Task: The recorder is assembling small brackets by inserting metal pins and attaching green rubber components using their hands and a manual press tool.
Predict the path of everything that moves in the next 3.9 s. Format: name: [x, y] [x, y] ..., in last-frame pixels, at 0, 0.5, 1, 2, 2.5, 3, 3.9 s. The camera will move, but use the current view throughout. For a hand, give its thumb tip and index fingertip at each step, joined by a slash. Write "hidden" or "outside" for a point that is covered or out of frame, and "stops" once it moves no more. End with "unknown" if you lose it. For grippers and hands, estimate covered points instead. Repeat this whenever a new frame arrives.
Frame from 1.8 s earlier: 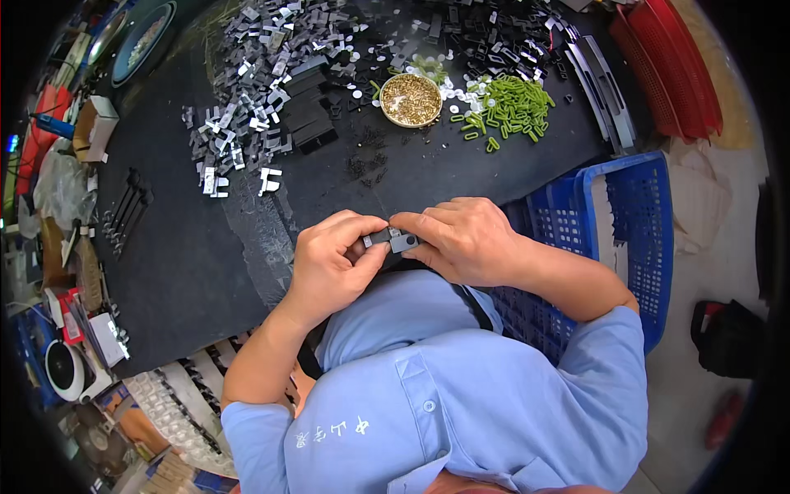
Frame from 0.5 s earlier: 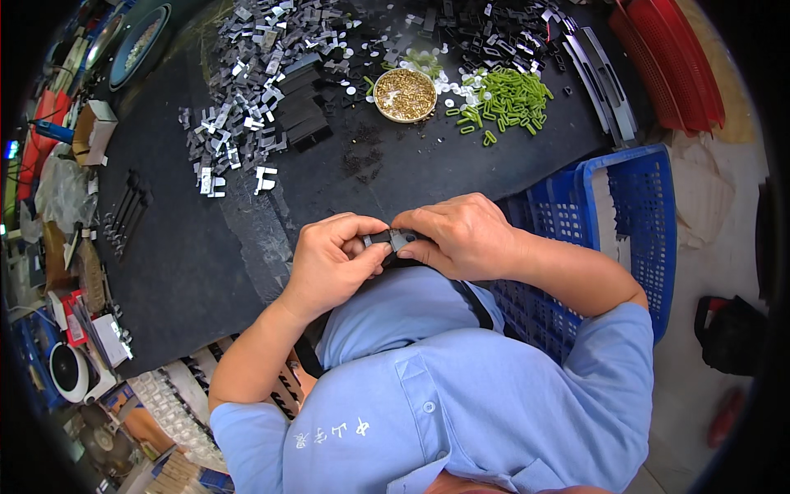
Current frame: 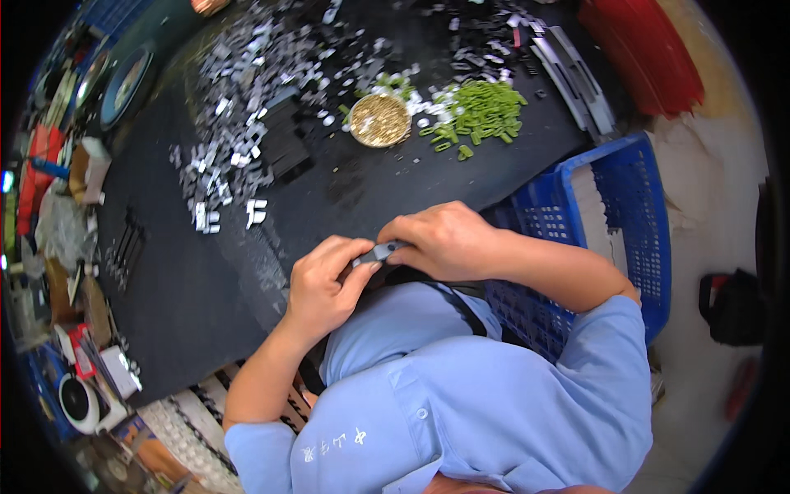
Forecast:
small forked metal bracket: [363, 259] [386, 238] [415, 253] [370, 282] [347, 296] [290, 275] [323, 269]
flat grey metal bar with hole: [388, 251] [436, 225] [467, 256] [438, 243] [405, 277] [332, 233] [383, 243]
green rubber loop: hidden hidden [426, 189] [417, 202] [412, 210] hidden hidden
left hand: [373, 263]/[369, 248] [397, 242]/[393, 231] [421, 260]/[420, 243] [410, 252]/[411, 235] [361, 302]/[356, 286] [303, 272]/[289, 262] [334, 271]/[330, 256]
right hand: [392, 261]/[388, 242] [451, 186]/[450, 162] [438, 170]/[440, 162] [445, 189]/[465, 177] [431, 215]/[425, 212] [406, 216]/[388, 203] [459, 233]/[432, 178]

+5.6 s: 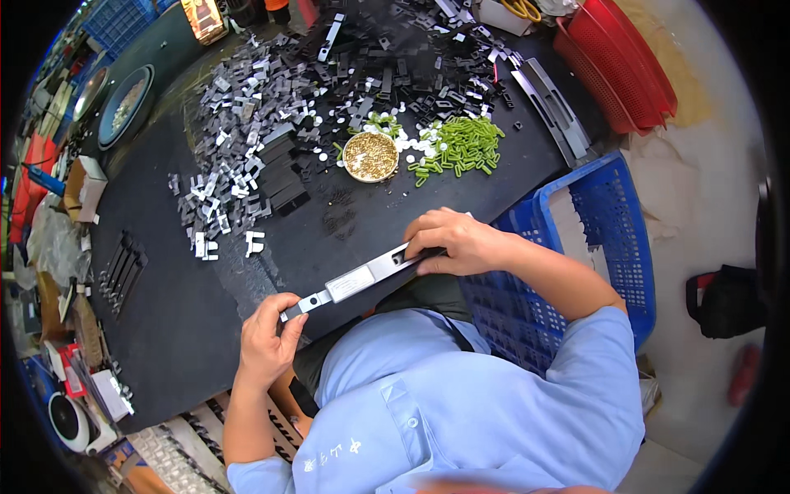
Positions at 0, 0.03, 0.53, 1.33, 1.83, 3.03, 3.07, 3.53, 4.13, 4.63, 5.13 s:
long grey slotted housing: [385, 266] [384, 263] [397, 254] [378, 267] [380, 268] [353, 289] [353, 288] [354, 282] [390, 196] [353, 178] [357, 163]
left hand: [301, 315]/[292, 303] [301, 312]/[293, 301] [305, 306]/[298, 295] [300, 307]/[294, 298] [304, 309]/[295, 300] [303, 316]/[294, 296] [302, 315]/[294, 296] [307, 304]/[299, 286] [304, 232]/[284, 208] [288, 199]/[281, 198] [293, 200]/[287, 201]
right hand: [424, 269]/[413, 256] [425, 272]/[411, 257] [414, 157]/[420, 155] [406, 248]/[400, 246] [409, 261]/[403, 260] [417, 277]/[384, 270] [415, 279]/[382, 274] [415, 284]/[398, 270] [426, 228]/[416, 214] [359, 230]/[359, 205] [359, 221]/[357, 207]

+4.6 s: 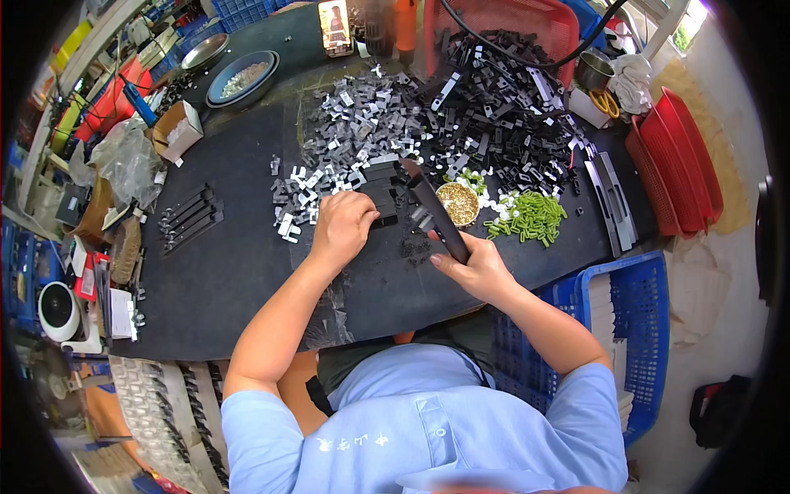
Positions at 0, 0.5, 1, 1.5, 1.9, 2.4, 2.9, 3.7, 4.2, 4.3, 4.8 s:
long grey slotted housing: [438, 216] [444, 207] [424, 256] [438, 287] [455, 264] [473, 264] [480, 258] [458, 267] [438, 306] [443, 297] [450, 295]
black rectangular plastic piece: [384, 221] [386, 218] [408, 281] [414, 292] [419, 301] [422, 298] [422, 301] [429, 299] [381, 296] [390, 298] [392, 308]
left hand: [377, 216]/[371, 213] [378, 219]/[372, 218] [404, 287]/[408, 272] [415, 323]/[425, 293] [423, 315]/[425, 276] [421, 313]/[426, 275] [420, 315]/[425, 278] [417, 314]/[424, 284] [377, 317]/[373, 276] [377, 316]/[382, 292] [397, 323]/[405, 308]
right hand: [432, 260]/[435, 240] [433, 253]/[433, 242] [424, 286]/[428, 278] [430, 314]/[426, 299] [426, 300]/[426, 291] [431, 304]/[433, 296] [434, 303]/[428, 298] [438, 305]/[435, 297] [474, 319]/[465, 295] [468, 316]/[456, 284] [473, 316]/[455, 281]

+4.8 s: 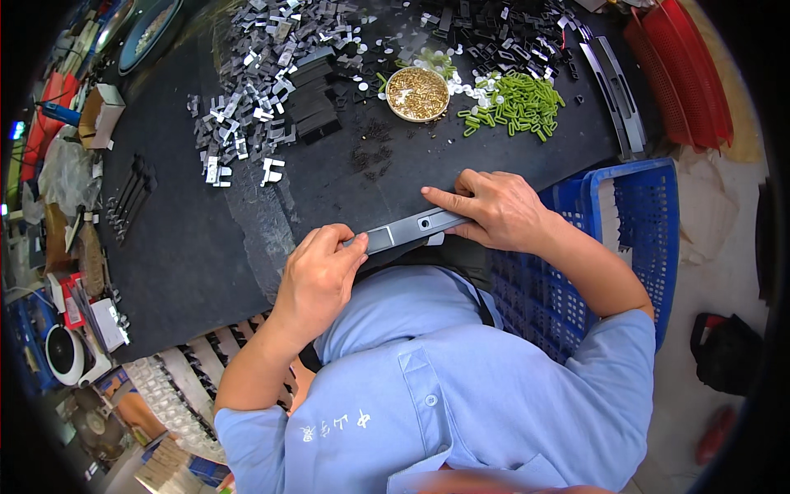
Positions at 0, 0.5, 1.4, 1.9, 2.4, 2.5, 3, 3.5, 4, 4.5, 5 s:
long grey slotted housing: [413, 227] [390, 234] [144, 217] [133, 224] stops
small forked metal bracket: [272, 170] [272, 170] [272, 170] [272, 170] [271, 177] [268, 184] [258, 221] [368, 257] [356, 256] [376, 235] [356, 240]
left hand: [362, 256]/[368, 238] [367, 268]/[371, 234] [132, 242]/[123, 243] [246, 214]/[230, 185] [263, 182]/[264, 159] [261, 204]/[273, 187] [260, 236]/[252, 212] [376, 264]/[372, 232] [355, 262]/[356, 245] [376, 243]/[377, 226] [357, 248]/[356, 231]
right hand: [457, 232]/[428, 192] [458, 229]/[437, 186] [499, 137]/[500, 128] [589, 105]/[583, 95] [449, 197]/[433, 190] [451, 194]/[436, 185] [451, 203]/[446, 185] [391, 263]/[380, 244] [433, 234]/[413, 209] [386, 194]/[385, 189] [400, 202]/[398, 195]

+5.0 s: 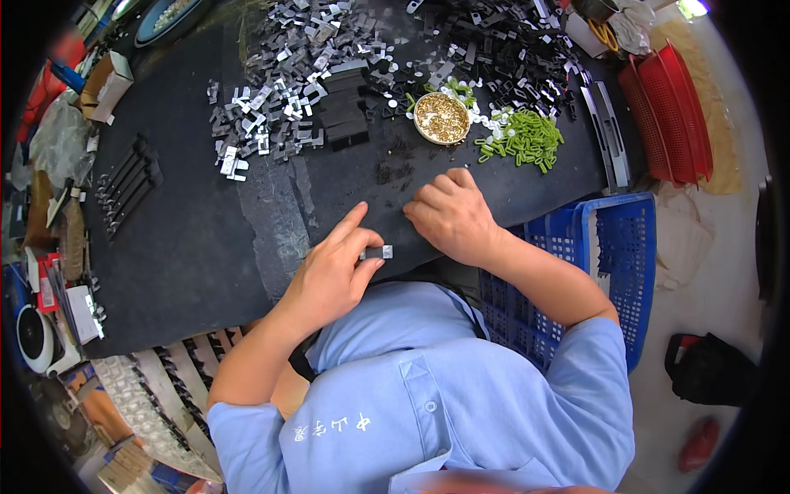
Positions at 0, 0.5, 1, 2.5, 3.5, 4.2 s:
small forked metal bracket: [378, 252] [364, 257] hidden [376, 260] [407, 241] [411, 202]
left hand: [374, 260]/[374, 244] [369, 263]/[366, 248] [377, 266]/[374, 254] [390, 262]/[377, 252] [398, 248]/[401, 233] [387, 205]/[395, 189]
right hand: [417, 220]/[416, 213] [378, 210]/[379, 202] [396, 251]/[396, 248] [392, 248]/[392, 243] [440, 128]/[438, 116] [448, 121]/[449, 117]

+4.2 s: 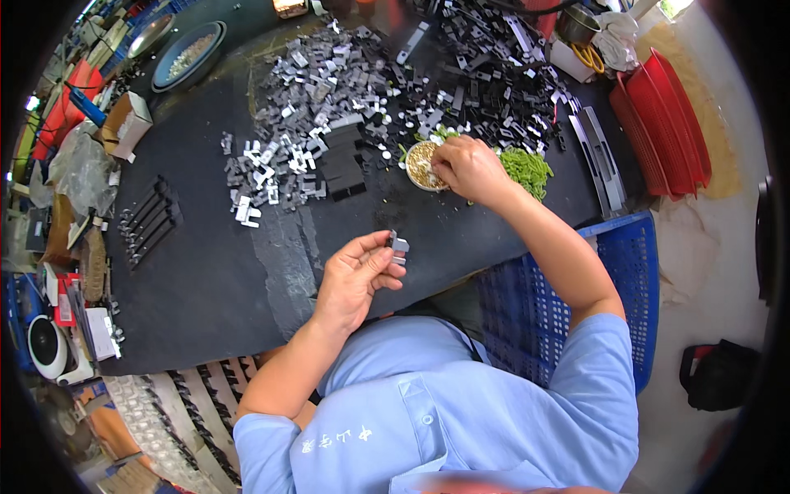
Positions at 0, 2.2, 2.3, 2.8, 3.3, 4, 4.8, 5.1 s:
small forked metal bracket: [397, 248] [406, 288] [408, 285] [384, 281] [380, 265] [383, 282] [391, 282] [388, 279]
flat grey metal bar with hole: hidden hidden hidden hidden [415, 267] [406, 284] [407, 261] [401, 263]
left hand: [382, 250]/[389, 236] [389, 285]/[402, 272] [389, 284]/[404, 272] [365, 284]/[376, 266] [378, 275]/[379, 253] [385, 287]/[389, 269] [390, 293]/[390, 271] [391, 289]/[388, 268]
right hand: [438, 168]/[439, 164] [432, 136]/[423, 125] [447, 108]/[449, 98] [416, 291]/[408, 286] [423, 279]/[415, 253] [413, 295]/[405, 269] [422, 271]/[414, 249] [418, 280]/[410, 250]

